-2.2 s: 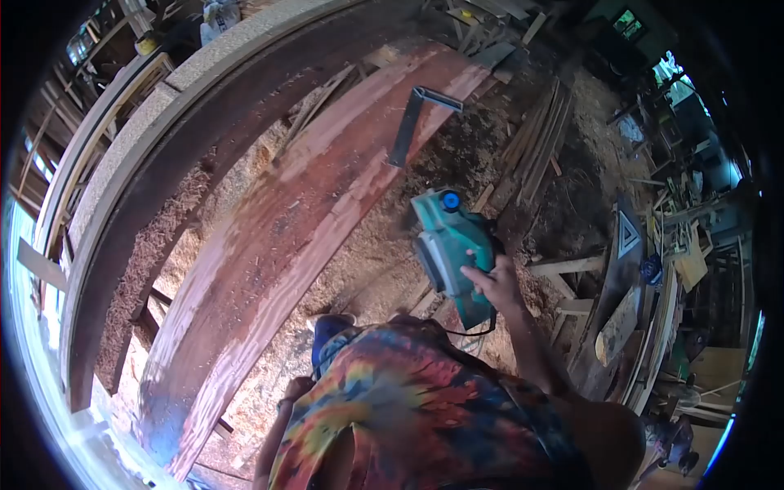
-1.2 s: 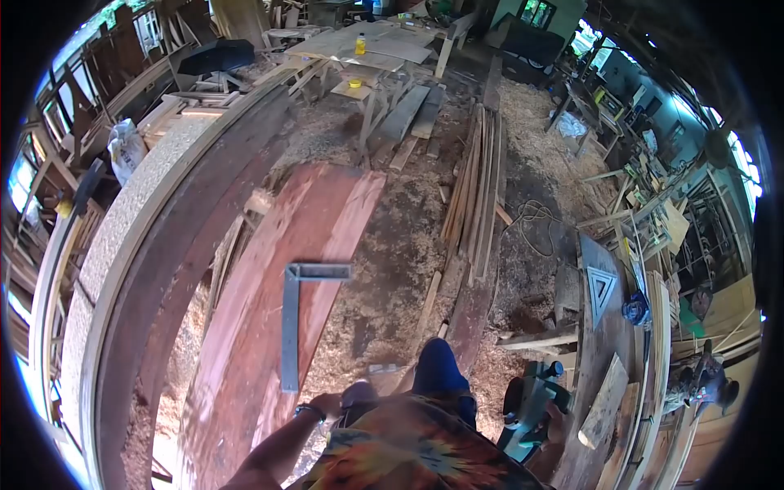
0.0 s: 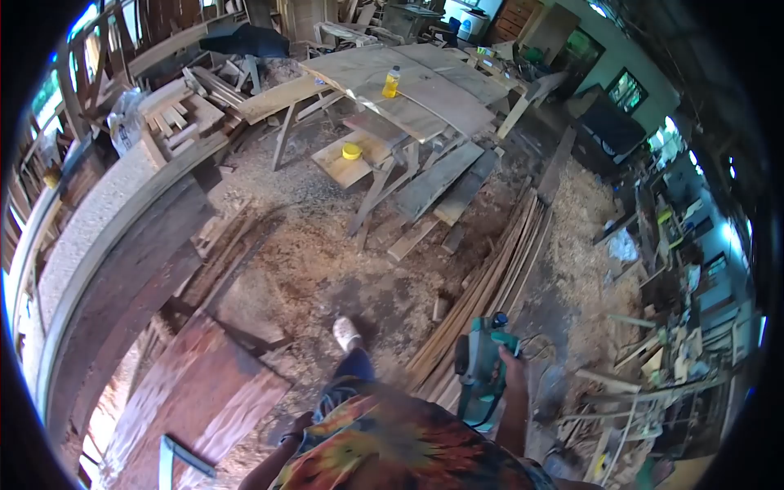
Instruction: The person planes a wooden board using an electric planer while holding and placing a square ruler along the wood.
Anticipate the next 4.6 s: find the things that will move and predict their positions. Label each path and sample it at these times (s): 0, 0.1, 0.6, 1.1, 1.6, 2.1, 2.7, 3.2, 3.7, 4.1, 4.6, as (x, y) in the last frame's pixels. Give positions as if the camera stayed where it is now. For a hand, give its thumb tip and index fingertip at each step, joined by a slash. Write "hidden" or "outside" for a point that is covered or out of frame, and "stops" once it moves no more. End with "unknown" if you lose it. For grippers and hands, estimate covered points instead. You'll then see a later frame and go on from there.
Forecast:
teal electric planer: (483, 370) (483, 335) (458, 177) (428, 109) (420, 107) stops
metal square ruler: (170, 456) (170, 456) (170, 456) (170, 456) (170, 456) (170, 456) (169, 462) (178, 424) (178, 424) (173, 436) (173, 433)
black power cord: hidden hidden hidden (365, 248) (321, 347) hidden hidden (308, 325) stops
left hand: (318, 419)/(314, 417) (322, 403)/(318, 403) (332, 336)/(328, 342) (348, 277)/(344, 287) (347, 290)/(342, 307) (255, 357)/(244, 376) (182, 451)/(192, 479) (195, 419)/(197, 438) (192, 421)/(191, 432) (190, 441)/(194, 447) (195, 437)/(193, 442)
right hand: (501, 346)/(500, 350) (497, 309)/(498, 315) (466, 148)/(466, 155) (428, 85)/(426, 89) (401, 92)/(402, 98) (411, 97)/(421, 95) (370, 253)/(364, 245) (389, 287)/(391, 280) (397, 287)/(396, 282) (398, 287)/(399, 285) (398, 289)/(400, 287)

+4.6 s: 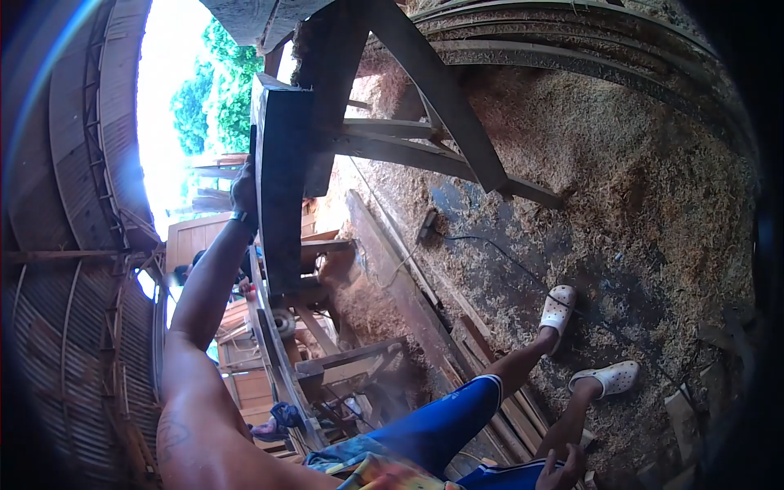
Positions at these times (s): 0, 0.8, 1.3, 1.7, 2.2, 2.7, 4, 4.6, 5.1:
teal electric planer: hidden hidden hidden hidden hidden hidden hidden (112, 272) (192, 153)
metal square ruler: (252, 142) (254, 142) (255, 141) (241, 143) (222, 157) (245, 197) (103, 384) (227, 382) (216, 325)
black power cord: (514, 261) (514, 261) (514, 261) (514, 261) hidden hidden (361, 296) (488, 369) (456, 326)
left hand: (255, 167)/(260, 163) (256, 166)/(261, 162) (256, 161)/(262, 158) (258, 161)/(259, 164) (256, 171)/(257, 172) (284, 213)/(292, 213) outside/(149, 484) (269, 418)/(263, 413) (256, 346)/(246, 341)

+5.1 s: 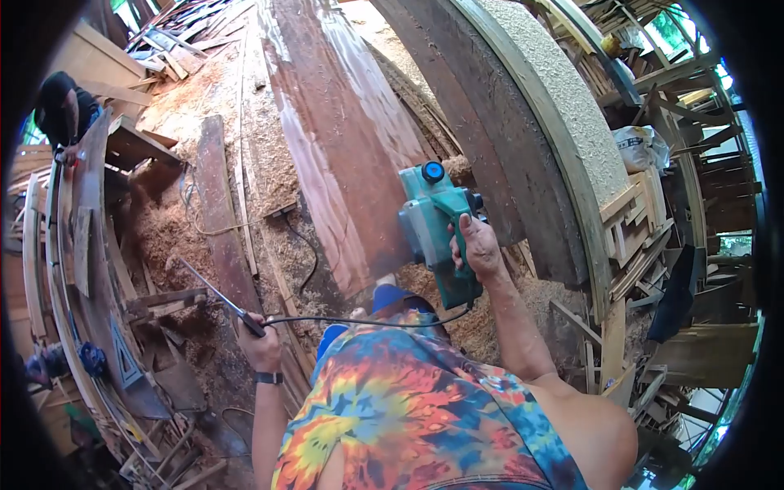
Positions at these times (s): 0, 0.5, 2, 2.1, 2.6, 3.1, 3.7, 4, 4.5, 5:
teal electric planer: (439, 230) (399, 123) (415, 185) (409, 177) (362, 66) (327, 4) outside (333, 12) (344, 26) outside
metal square ruler: (229, 301) (232, 252) (154, 207) (156, 187) (225, 61) (261, 32) (254, 33) (246, 26) (258, 29) (260, 28)
black power cord: (361, 322) (341, 287) (332, 283) (332, 270) (327, 200) (323, 193) (335, 145) (337, 176) (343, 188) (341, 180)
left hand: (265, 325)/(258, 321) (273, 271)/(265, 270) (174, 241)/(171, 233) (176, 217)/(173, 207) (231, 78)/(228, 73) (263, 49)/(261, 42) (255, 53)/(254, 44) (249, 44)/(247, 37) (263, 43)/(260, 38) (261, 43)/(260, 39)
right hand: (465, 214)/(451, 231) (407, 88)/(403, 114) (451, 167)/(440, 194) (444, 156)/(435, 186) (381, 35)/(379, 65) outside outside outside/(342, 5) (356, 3)/(358, 29) outside

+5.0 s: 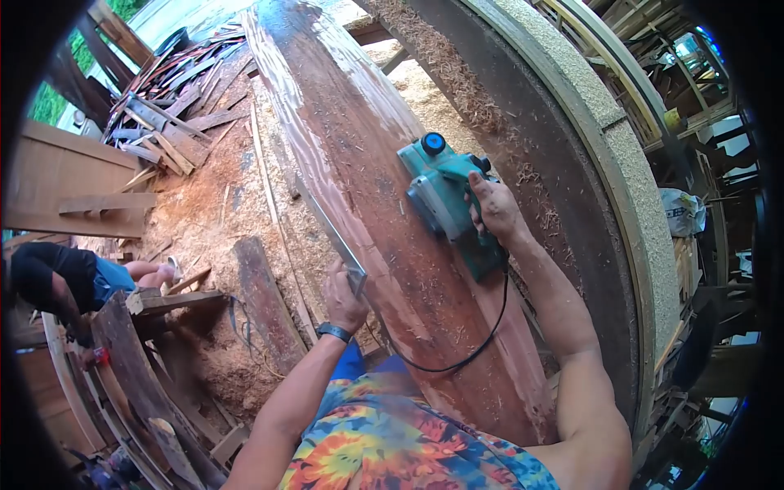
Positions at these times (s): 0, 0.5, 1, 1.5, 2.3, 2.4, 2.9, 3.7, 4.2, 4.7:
teal electric planer: (450, 202) (380, 101) (333, 41) (304, 4) outside outside outside outside (328, 22) (397, 135)
metal square ruler: (338, 240) (277, 201) (217, 144) (219, 95) (205, 79) (199, 87) (214, 83) (211, 67) (208, 85) (237, 118)
black power cord: (451, 367) (395, 287) (313, 171) (301, 97) (290, 61) (287, 75) (282, 84) (280, 47) (290, 94) (289, 170)
left hand: (357, 281)/(353, 275) (299, 244)/(290, 233) (231, 172)/(225, 164) (226, 112)/(222, 107) (212, 91)/(211, 84) (207, 98)/(207, 91) (218, 94)/(217, 88) (216, 78)/(215, 73) (212, 99)/(211, 97) (233, 153)/(231, 143)
right hand: (473, 172)/(469, 201) (394, 60)/(400, 92) (343, 8)/(350, 31) outside outside outside outside outside (341, 4)/(348, 25) (426, 112)/(429, 154)

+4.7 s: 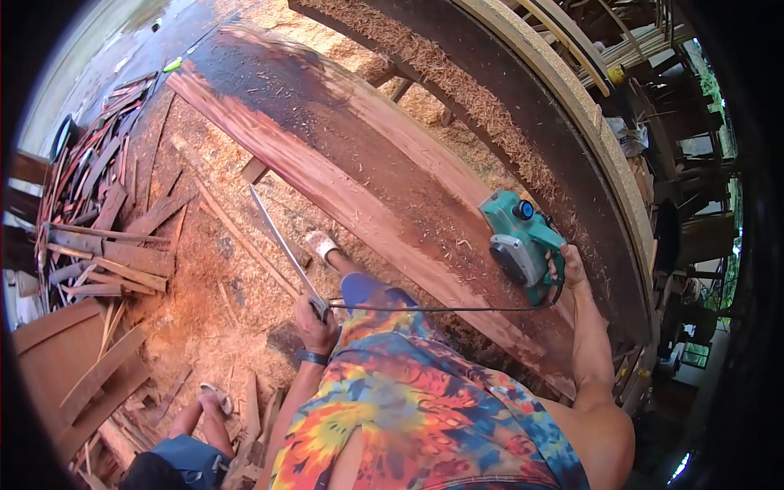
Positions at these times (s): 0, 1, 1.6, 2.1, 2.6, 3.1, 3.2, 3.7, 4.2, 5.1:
teal electric planer: (521, 245) (306, 44) (234, 15) (333, 85) (481, 410) (446, 474) (449, 474) (487, 474) (557, 446) (594, 401)
metal square ruler: (292, 260) (201, 234) (190, 241) (175, 293) (210, 238) (414, 256) (437, 265) (484, 285) (473, 275) (480, 397)
black power cord: (435, 309) (350, 207) (239, 133) (273, 216) (339, 336) (402, 371) (411, 370) (450, 367) (452, 355) (504, 411)
left hand: (324, 307)/(316, 299) (226, 259)/(224, 255) (224, 264)/(216, 265) (203, 305)/(197, 305) (228, 276)/(221, 256) (402, 299)/(394, 291) (419, 305)/(417, 296) (460, 316)/(471, 301) (458, 305)/(458, 288) (476, 417)/(473, 414)
right hand: (565, 243)/(549, 258) (305, 11)/(323, 38) outside/(234, 3) (344, 83)/(353, 82) (505, 406)/(499, 413) (468, 479)/(464, 479) (468, 479)/(464, 479) (502, 480)/(496, 481) (563, 450)/(561, 450) (604, 409)/(595, 406)

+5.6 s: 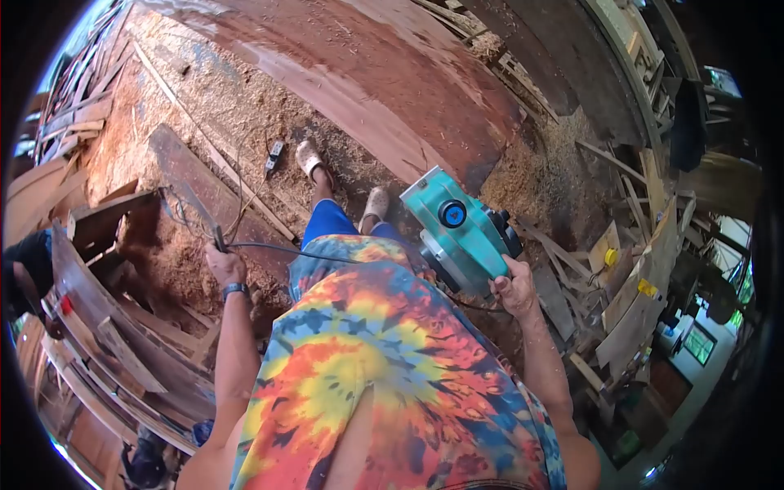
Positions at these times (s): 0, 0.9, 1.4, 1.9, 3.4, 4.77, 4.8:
teal electric planer: (462, 235) (317, 110) (209, 39) (153, 18) hidden hidden hidden
metal square ruler: (203, 216) (227, 245) (195, 207) (159, 198) (84, 124) (65, 79) hidden
black power cord: (318, 256) (278, 216) (262, 148) (203, 112) (120, 58) (102, 31) (111, 20)
left hand: (222, 248)/(217, 242) (245, 262)/(241, 266) (206, 219)/(204, 225) (164, 203)/(165, 210) (90, 123)/(90, 130) unknown
right hand: (498, 280)/(493, 276) (335, 107)/(355, 131) (209, 23)/(236, 43) outside/(168, 10) unknown

